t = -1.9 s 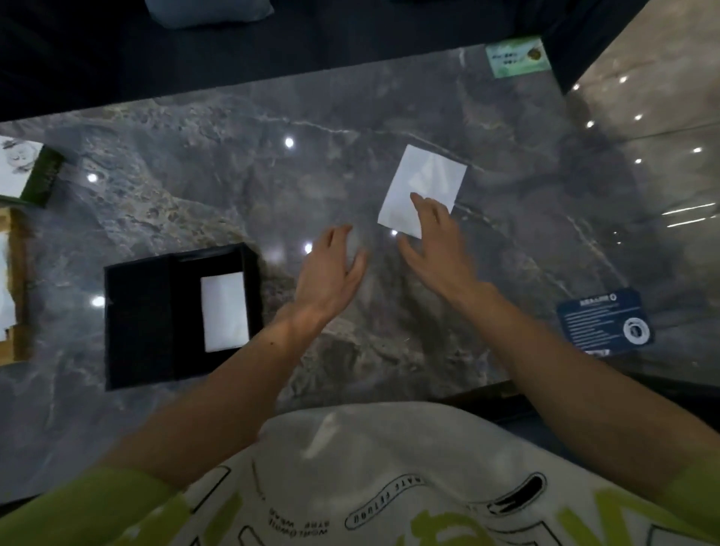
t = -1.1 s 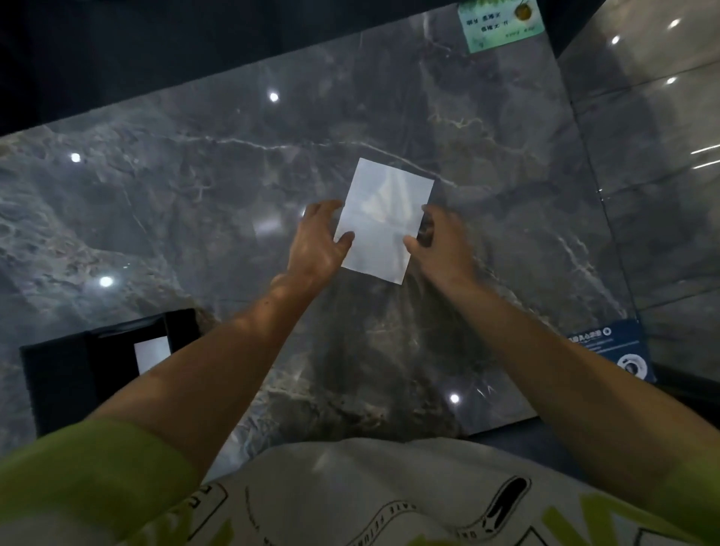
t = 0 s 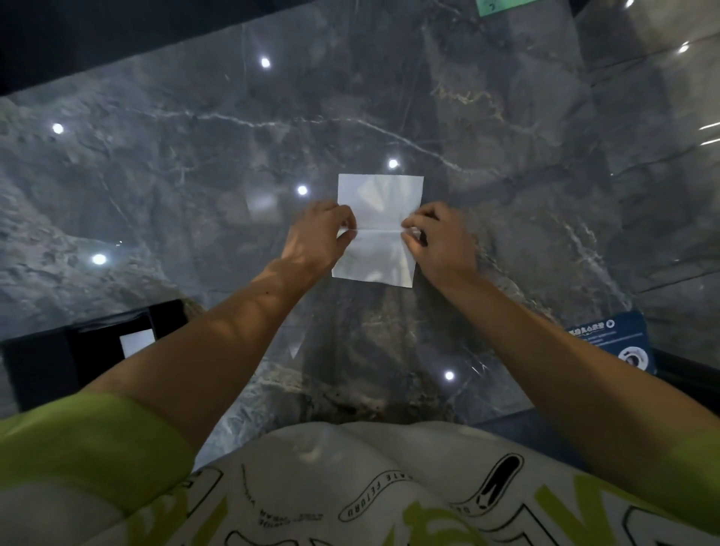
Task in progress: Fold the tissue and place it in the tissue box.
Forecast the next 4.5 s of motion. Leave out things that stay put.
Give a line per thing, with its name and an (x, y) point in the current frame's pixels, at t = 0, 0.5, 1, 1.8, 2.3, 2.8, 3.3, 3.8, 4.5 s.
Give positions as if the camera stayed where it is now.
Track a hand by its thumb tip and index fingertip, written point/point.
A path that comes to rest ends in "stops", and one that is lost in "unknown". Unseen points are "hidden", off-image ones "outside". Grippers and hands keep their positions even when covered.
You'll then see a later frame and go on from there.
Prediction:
white tissue sheet: (378, 231) (359, 272) (307, 337) (73, 461) (118, 439) (112, 428) (108, 414) (126, 393) (135, 384)
left hand: (351, 231)/(350, 230) (335, 266)/(334, 261) (268, 338)/(268, 315) (64, 447)/(70, 441) (100, 437)/(110, 437) (97, 420)/(96, 416) (88, 410)/(101, 398) (113, 411)/(126, 404) (138, 407)/(144, 374)
right hand: (405, 234)/(405, 226) (390, 265)/(391, 258) (334, 305)/(326, 299) (99, 429)/(109, 406) (145, 413)/(144, 390) (141, 409)/(135, 404) (145, 392)/(138, 384) (152, 381)/(156, 366) (165, 389)/(164, 375)

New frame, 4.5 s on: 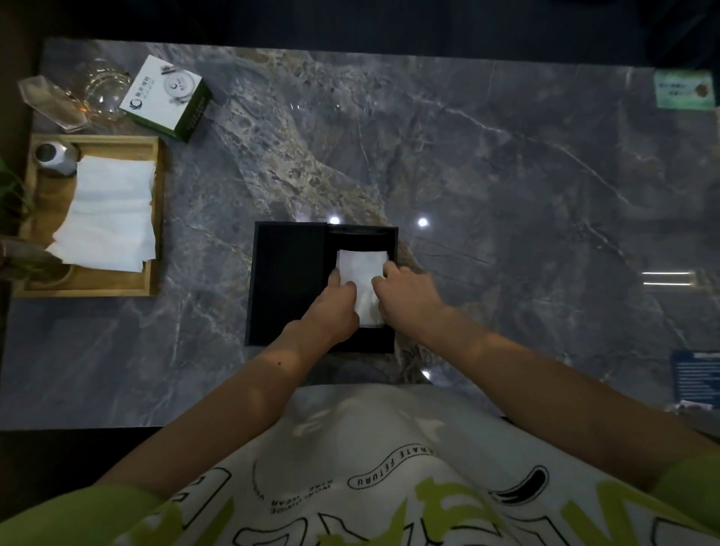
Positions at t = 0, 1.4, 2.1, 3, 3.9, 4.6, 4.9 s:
white tissue sheet: (363, 287) (360, 289) (360, 294) (331, 292) (276, 313) stops
black tissue box: (328, 276) (328, 276) (329, 288) (301, 287) (247, 313) stops
left hand: (348, 311)/(350, 288) (349, 307)/(348, 287) (290, 293)/(271, 263) (241, 309)/(225, 289) (186, 327)/(162, 309) (98, 251)/(75, 226) (98, 227)/(70, 203)
right hand: (392, 297)/(388, 287) (385, 298)/(381, 270) (383, 280)/(384, 276) (358, 276)/(354, 273) (293, 281)/(290, 290) (150, 247)/(166, 211) (107, 220)/(124, 193)

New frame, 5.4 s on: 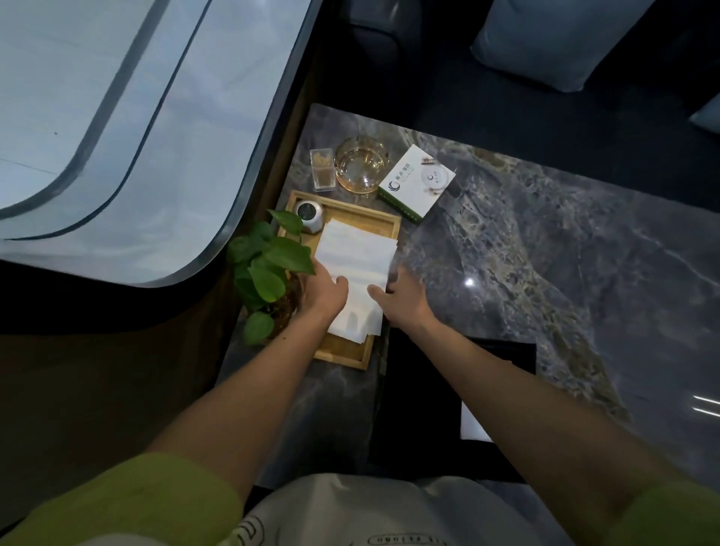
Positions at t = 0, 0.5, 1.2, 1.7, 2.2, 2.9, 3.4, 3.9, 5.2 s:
stack of white tissues: (353, 279) (351, 281) (351, 280) (370, 298) (454, 339) (531, 405) (540, 419) (575, 457) (537, 436)
left hand: (339, 276)/(301, 252) (340, 270)/(317, 261) (355, 271)/(332, 254) (378, 281)/(376, 245) (444, 334)/(434, 280) (501, 395)/(496, 369) (505, 420)/(508, 381) (522, 446)/(551, 445) (532, 427)/(518, 410)
right hand: (371, 285)/(383, 279) (370, 283)/(380, 288) (376, 288)/(383, 289) (393, 294)/(392, 295) (490, 344)/(463, 335) (572, 410)/(558, 365) (584, 431)/(571, 375) (604, 425)/(625, 437) (560, 441)/(542, 408)

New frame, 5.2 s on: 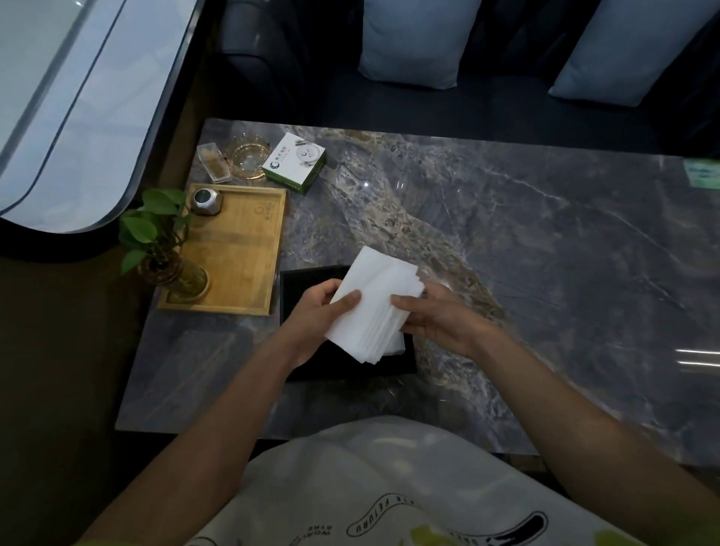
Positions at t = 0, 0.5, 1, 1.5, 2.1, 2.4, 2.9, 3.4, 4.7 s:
stack of white tissues: (375, 305) (384, 328) (386, 333) (390, 320) (381, 314) stops
left hand: (362, 294)/(363, 293) (371, 318)/(373, 314) (371, 325)/(370, 324) (366, 318)/(359, 300) (369, 323)/(365, 310) (374, 329)/(368, 318) (370, 341)/(365, 317) (366, 343)/(358, 338) (362, 341)/(365, 316)
right hand: (385, 300)/(383, 289) (397, 295)/(392, 298) (390, 331)/(393, 319) (397, 322)/(399, 305) (389, 312)/(397, 289) (389, 320)/(391, 278) (399, 333)/(395, 301) (392, 341)/(381, 304) (398, 334)/(390, 310)

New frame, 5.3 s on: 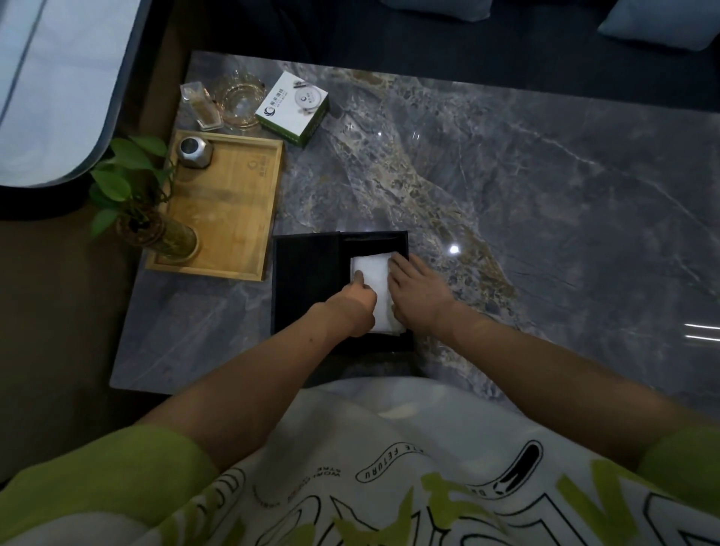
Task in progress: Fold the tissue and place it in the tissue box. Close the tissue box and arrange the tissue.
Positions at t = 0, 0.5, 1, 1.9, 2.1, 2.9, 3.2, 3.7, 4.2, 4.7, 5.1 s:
black tissue box: (342, 286) (342, 286) (341, 299) (350, 304) (353, 302) (371, 295) (377, 293) (379, 292) (377, 291) (359, 263) (359, 283)
left hand: (361, 308)/(362, 285) (290, 293)/(277, 277) (272, 303)/(287, 309) (300, 294)/(321, 298) (305, 289)/(333, 291) (334, 277)/(358, 289) (364, 279)/(357, 267) (375, 311)/(339, 270) (354, 271)/(358, 278) (299, 236)/(327, 244) (301, 231)/(333, 247)
right hand: (393, 298)/(389, 264) (409, 284)/(414, 273) (412, 281)/(400, 285) (427, 278)/(402, 291) (427, 276)/(401, 292) (429, 272)/(404, 289) (434, 274)/(403, 288) (432, 271)/(404, 288) (411, 268)/(398, 276) (415, 240)/(394, 251) (413, 229)/(384, 244)

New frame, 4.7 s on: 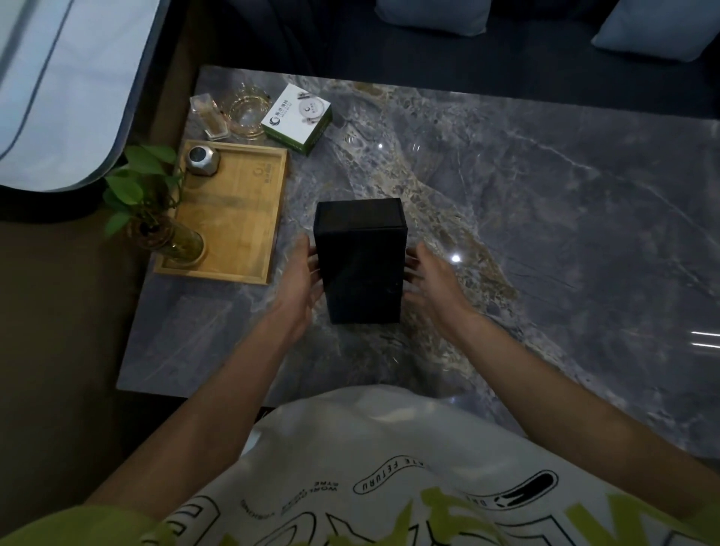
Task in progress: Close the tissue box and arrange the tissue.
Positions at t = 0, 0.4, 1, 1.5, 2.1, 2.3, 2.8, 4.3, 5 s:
black tissue box: (361, 261) (362, 280) (359, 290) (355, 302) (348, 299) (345, 298) (347, 299) stops
white tissue sheet: hidden (360, 253) (359, 286) (357, 298) (359, 291) (361, 294) (356, 294) (340, 291) (337, 302)
left hand: (303, 237)/(331, 245) (305, 232)/(337, 248) (325, 300)/(322, 277) (326, 314)/(321, 290) (327, 314)/(320, 291) (327, 315)/(320, 292) (327, 314)/(320, 294) (314, 302)/(318, 294) (334, 296)/(330, 302)
right hand: (416, 240)/(395, 251) (414, 229)/(386, 244) (387, 295)/(383, 276) (366, 304)/(368, 285) (372, 308)/(379, 298) (373, 313)/(376, 305) (360, 297)/(367, 301) (337, 313)/(326, 305) (370, 269)/(354, 272)

